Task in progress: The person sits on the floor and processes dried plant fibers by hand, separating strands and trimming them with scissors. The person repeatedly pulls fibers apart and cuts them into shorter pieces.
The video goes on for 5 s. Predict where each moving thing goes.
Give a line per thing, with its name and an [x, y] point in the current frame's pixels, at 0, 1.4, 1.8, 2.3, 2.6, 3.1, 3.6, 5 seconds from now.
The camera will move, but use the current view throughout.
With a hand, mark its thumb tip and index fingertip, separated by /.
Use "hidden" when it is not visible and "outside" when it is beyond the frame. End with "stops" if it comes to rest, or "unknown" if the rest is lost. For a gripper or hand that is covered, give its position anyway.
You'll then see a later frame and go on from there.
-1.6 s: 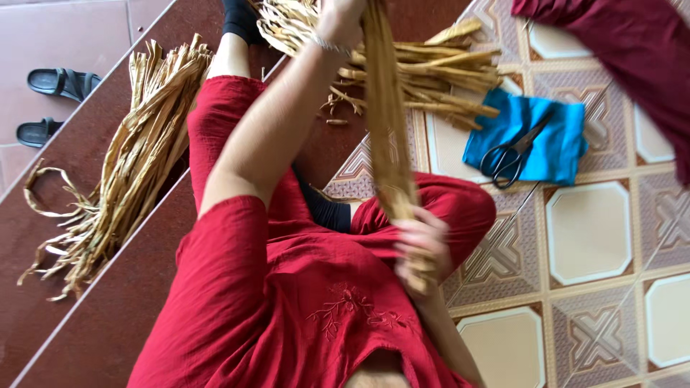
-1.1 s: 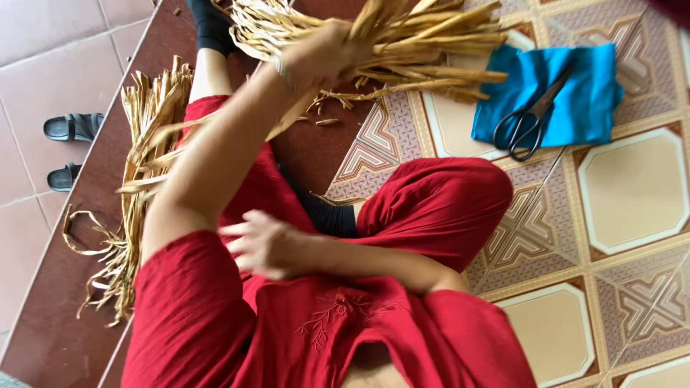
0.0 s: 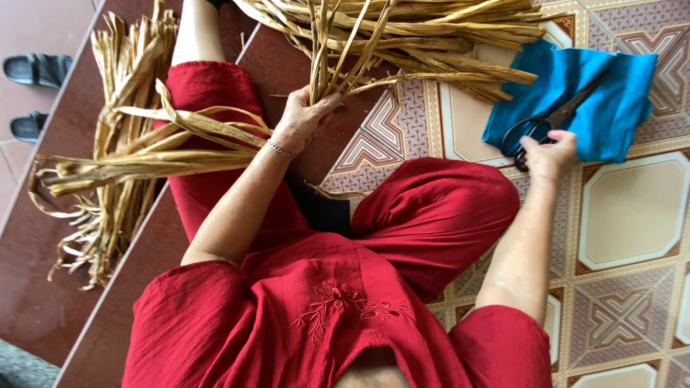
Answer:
black-handled scissors: [552, 121] [372, 118] [389, 124] [379, 135] [362, 116] [374, 127] [417, 111] [360, 108]
bundle of dried plant fibers: [286, 135] [271, 138] [267, 141] [269, 142] [263, 147] [271, 144] [265, 146] [272, 152]
left hand: [338, 95]/[340, 97] [326, 85]/[329, 92] [320, 93]/[319, 96] [313, 90]/[311, 97] [314, 102]/[315, 111] [316, 93]/[323, 100] [313, 101]/[317, 102] [323, 107]/[323, 95]
right hand: [525, 138]/[553, 134] [376, 136]/[386, 112] [405, 124]/[379, 130] [401, 131]/[367, 142] [389, 113]/[354, 126] [408, 125]/[369, 130] [435, 118]/[405, 114] [380, 123]/[372, 105]

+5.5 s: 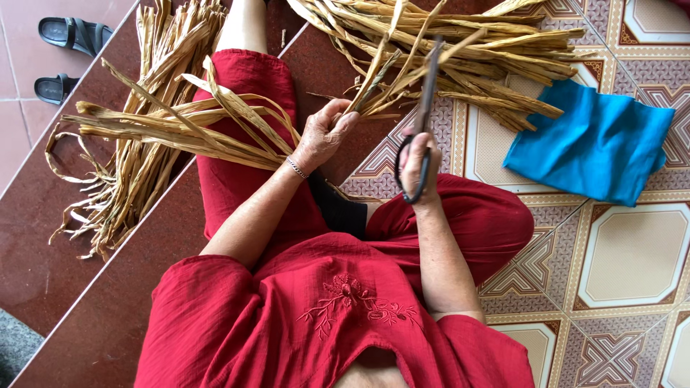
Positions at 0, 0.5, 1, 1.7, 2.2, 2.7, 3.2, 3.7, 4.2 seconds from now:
black-handled scissors: [423, 124] [410, 122] [415, 122] [413, 123] [469, 124] [436, 125] [420, 111] [476, 121] [497, 118]
bundle of dried plant fibers: [300, 149] [301, 149] [302, 146] [302, 145] [293, 141] [263, 147] [256, 154] [279, 163] [333, 160]
left hand: [355, 116]/[355, 108] [359, 122]/[360, 95] [356, 122]/[359, 97] [353, 122]/[362, 99] [353, 118]/[349, 97] [312, 121]/[318, 123] [307, 131]/[314, 130] [333, 141]/[339, 130] [388, 148]/[375, 87]
right hand: [424, 140]/[403, 134] [400, 150]/[416, 118] [405, 150]/[421, 116] [406, 145]/[417, 122] [478, 126]/[445, 124] [453, 123]/[414, 121] [430, 107]/[412, 106] [457, 135]/[477, 127] [418, 125]/[398, 112]

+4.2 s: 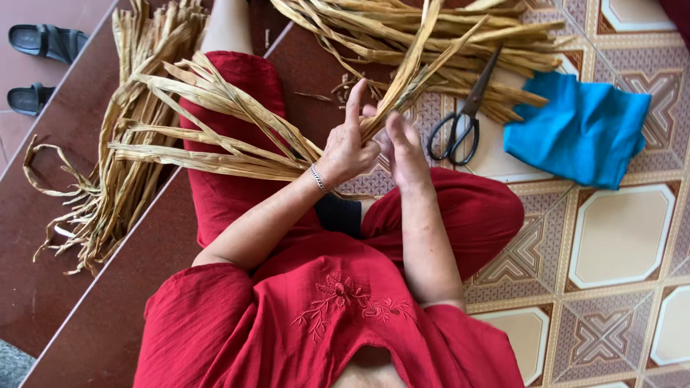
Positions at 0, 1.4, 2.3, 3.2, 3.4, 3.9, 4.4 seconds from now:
bundle of dried plant fibers: [318, 156] [430, 149] [432, 144] [427, 137] [429, 138] [435, 139] [436, 139]
left hand: [371, 142]/[355, 81] [407, 190]/[401, 203] [401, 114]/[414, 89] [388, 173]/[381, 180] [369, 193]/[363, 201] [347, 217]/[342, 226] [334, 208]/[338, 201]
right hand: [399, 116]/[379, 104] [492, 103]/[493, 129] [500, 108]/[491, 137] [492, 92]/[488, 121] [496, 93]/[491, 121] [503, 94]/[491, 123] [587, 112]/[545, 114]

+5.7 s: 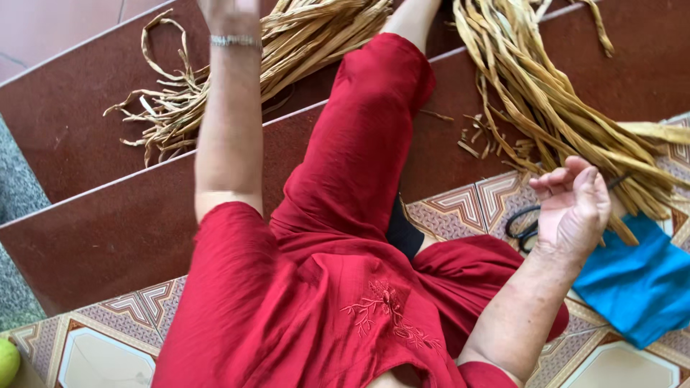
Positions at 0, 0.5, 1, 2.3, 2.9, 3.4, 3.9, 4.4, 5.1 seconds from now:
black-handled scissors: [530, 221] [530, 221] [530, 221] [630, 304] [675, 313] stops
bundle of dried plant fibers: [270, 16] [250, 49] [237, 76] hidden hidden hidden hidden hidden hidden
small bunch of dried fiber strands: hidden hidden hidden [547, 183] [539, 219] [533, 217] [509, 242] [461, 235] [494, 226]
left hand: outside [228, 39]/[226, 48] [247, 93]/[226, 93] [546, 181]/[546, 178] [557, 213]/[552, 224] [582, 225]/[564, 236] [529, 254]/[519, 246] [424, 235]/[418, 233] [553, 143]/[572, 131]
right hand: [594, 171]/[572, 167] [543, 163]/[528, 162] [525, 183]/[514, 180] [622, 296]/[619, 307] [629, 217]/[612, 203] [615, 225]/[596, 216] [618, 268]/[612, 258] [610, 275]/[610, 271] [624, 256]/[607, 242]

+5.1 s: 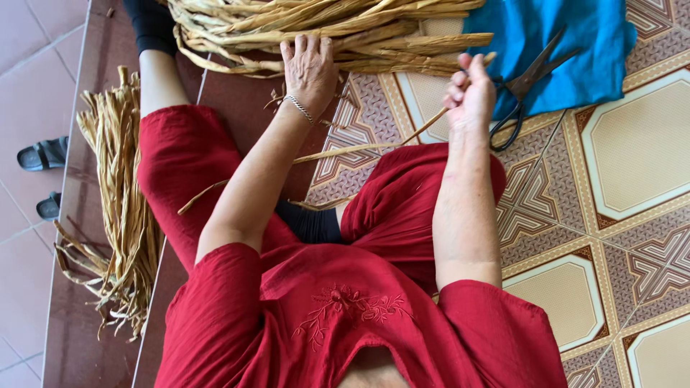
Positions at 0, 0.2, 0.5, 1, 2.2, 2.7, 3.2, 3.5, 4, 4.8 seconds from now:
small bunch of dried fiber strands: [388, 144] [396, 159] [387, 96] [384, 102] [395, 142] [384, 163] [381, 166] [373, 170] [385, 134] [390, 108]
left hand: [331, 64]/[327, 45] [358, 72]/[353, 76] [375, 112]/[371, 108] [403, 65]/[404, 68] [372, 165]/[374, 180] [324, 221]/[327, 235] [296, 254]/[299, 260] [289, 259]/[288, 262] [298, 94]/[301, 70] [383, 117]/[377, 116]
right hand: [484, 55]/[464, 60] [439, 57]/[427, 71] [443, 51]/[431, 43] [406, 55]/[401, 48] [480, 53]/[471, 52] [487, 60]/[480, 58] [487, 64]/[479, 61] [488, 59]/[483, 57] [526, 44]/[509, 47] [463, 32]/[455, 41]

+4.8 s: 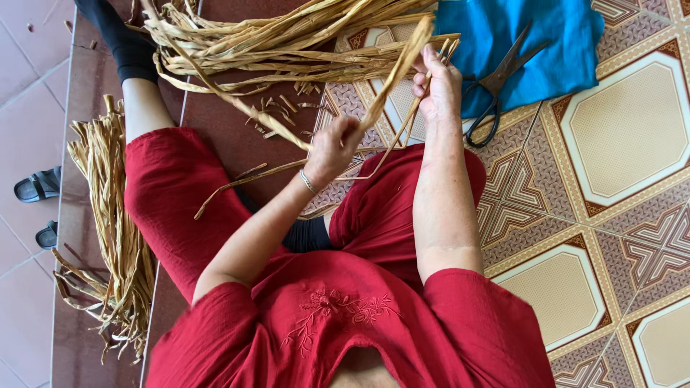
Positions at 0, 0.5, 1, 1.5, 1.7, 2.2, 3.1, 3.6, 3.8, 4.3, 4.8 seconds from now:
black-handled scissors: [492, 84] [492, 84] [492, 84] [485, 82] [485, 79] [513, 85] [525, 106] [526, 122] [437, 128] [339, 126] [342, 127]
blue cloth: [517, 52] [517, 52] [517, 52] [517, 52] [517, 52] [517, 52] [481, 43] [541, 70] stops
small bunch of dried fiber strands: [369, 121] [357, 116] [364, 116] [332, 116] [329, 120] [315, 125] [318, 123] [321, 127] [318, 125] [310, 130] [316, 133]
left hand: [362, 130]/[356, 130] [348, 137]/[336, 113] [376, 89]/[378, 85] [342, 88]/[350, 89] [334, 88]/[346, 88] [317, 90]/[326, 84] [321, 93]/[328, 94] [326, 93]/[334, 92] [322, 91]/[329, 88] [318, 93]/[320, 92] [324, 95]/[326, 97]
right hand: [433, 44]/[427, 53] [391, 65]/[396, 61] [428, 64]/[377, 45] [465, 93]/[487, 95] [454, 95]/[495, 88] [501, 89]/[519, 97] [536, 112]/[518, 107] [561, 124]/[518, 125] [460, 136]/[426, 116] [347, 134]/[343, 118] [345, 137]/[346, 128]

